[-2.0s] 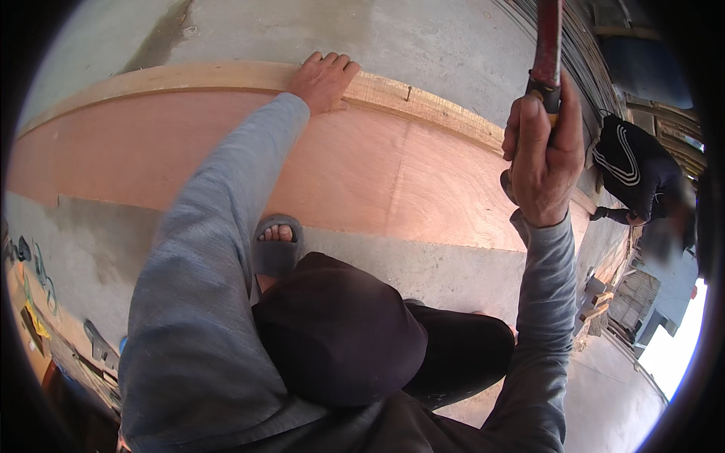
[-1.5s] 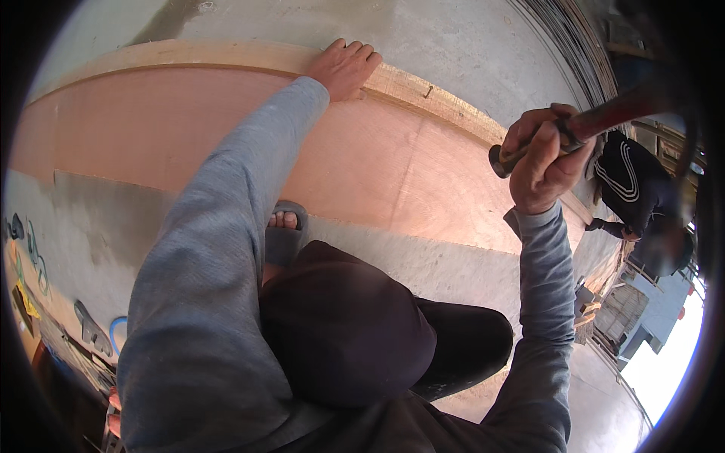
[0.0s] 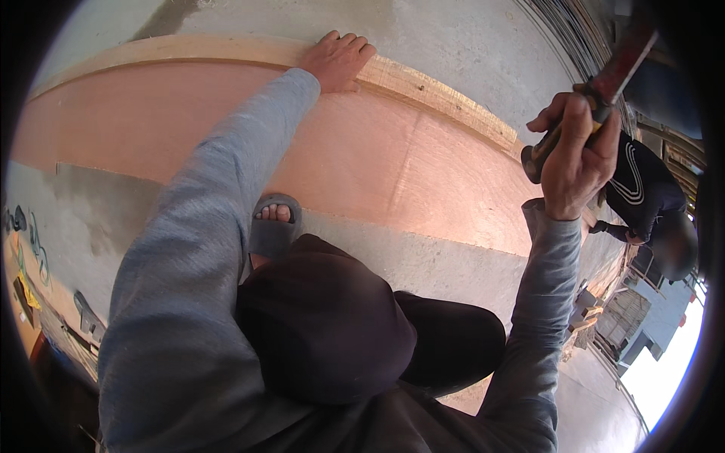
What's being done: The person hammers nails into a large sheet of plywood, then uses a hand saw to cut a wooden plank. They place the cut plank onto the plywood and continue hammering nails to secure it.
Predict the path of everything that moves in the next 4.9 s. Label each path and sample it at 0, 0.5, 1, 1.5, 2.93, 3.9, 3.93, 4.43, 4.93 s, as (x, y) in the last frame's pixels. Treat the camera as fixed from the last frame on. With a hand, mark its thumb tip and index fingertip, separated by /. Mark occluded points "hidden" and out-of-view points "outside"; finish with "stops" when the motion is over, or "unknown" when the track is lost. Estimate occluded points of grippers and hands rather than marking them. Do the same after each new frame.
red claw hammer with black and yellow grip: (604, 88) (582, 164) (429, 231) (414, 245) (424, 248) (391, 54) (395, 39) (405, 56) (395, 56)
left hand: (352, 83)/(363, 53) (351, 85)/(363, 55) (336, 74)/(354, 40) (323, 35)/(367, 13) (351, 52)/(355, 44) (348, 59)/(348, 55) (349, 58)/(349, 55) (352, 59)/(349, 56) (334, 74)/(328, 39)
right hand: (541, 115)/(540, 112) (510, 151)/(509, 145) (433, 249)/(444, 245) (467, 342)/(468, 339) (424, 272)/(438, 262) (406, 93)/(422, 76) (405, 87)/(423, 71) (411, 98)/(427, 81) (412, 91)/(429, 79)

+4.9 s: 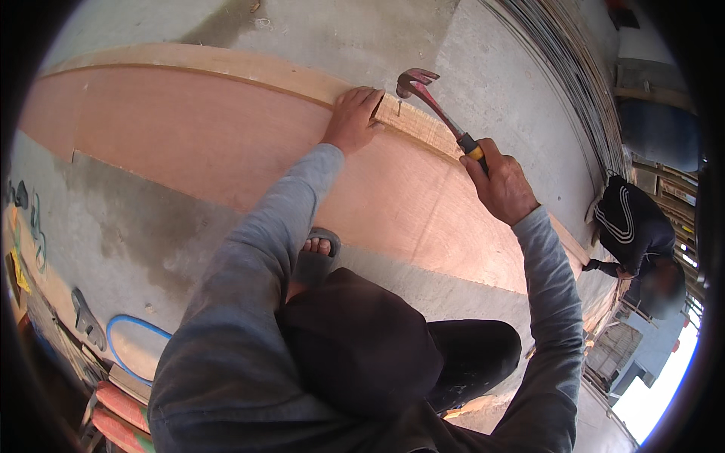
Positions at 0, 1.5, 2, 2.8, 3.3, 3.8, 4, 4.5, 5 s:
red claw hammer with black and yellow grip: (451, 123) (448, 138) (452, 119) (468, 131) (521, 88) (504, 153) (443, 165) (428, 148) (336, 215)
left hand: (381, 122)/(381, 88) (378, 126)/(383, 92) (378, 127)/(381, 92) (373, 121)/(379, 89) (369, 119)/(379, 88) (360, 118)/(377, 90) (333, 154)/(338, 118) outside/(191, 412) (199, 428)/(182, 379)
right hand: (464, 158)/(478, 149) (475, 158)/(483, 150) (464, 148)/(478, 144) (472, 157)/(484, 153) (501, 136)/(498, 139) (466, 171)/(474, 166) (447, 187)/(461, 182) (440, 179)/(450, 168) (353, 244)/(369, 234)

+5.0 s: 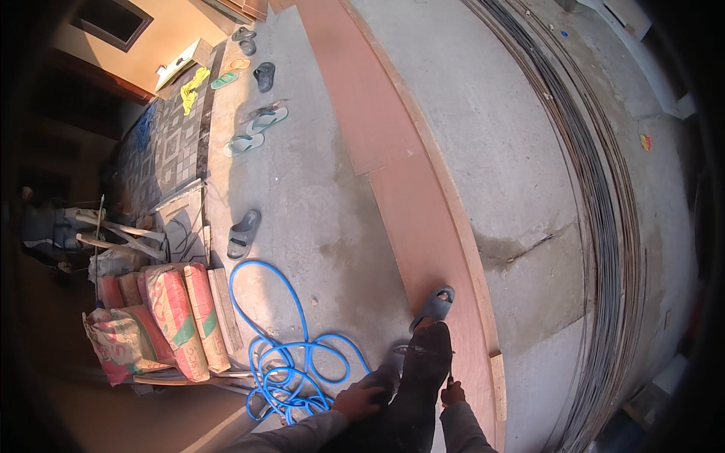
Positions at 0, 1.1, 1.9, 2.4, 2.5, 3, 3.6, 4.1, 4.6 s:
red claw hammer with black and yellow grip: (450, 375) hidden outside outside outside outside outside outside outside
left hand: (379, 408)/(382, 389) (259, 103)/(264, 109) (339, 12)/(336, 23) outside outside outside outside outside outside
right hand: (447, 390)/(452, 390) (497, 172)/(511, 178) outside outside outside outside outside outside outside

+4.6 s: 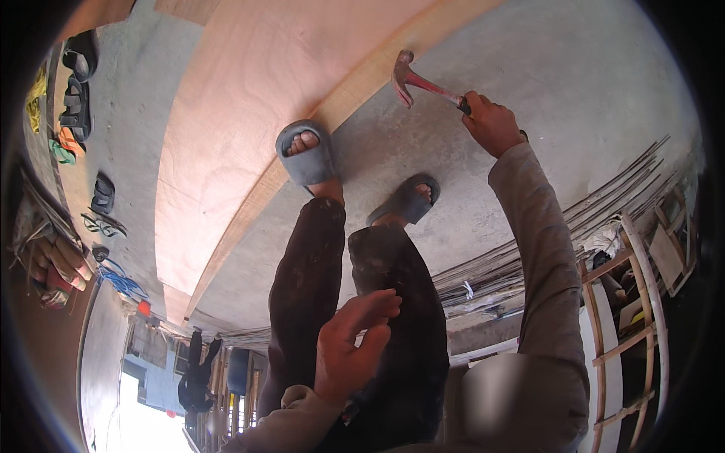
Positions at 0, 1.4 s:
right hand: (454, 129)/(456, 113) (457, 112)/(464, 113)

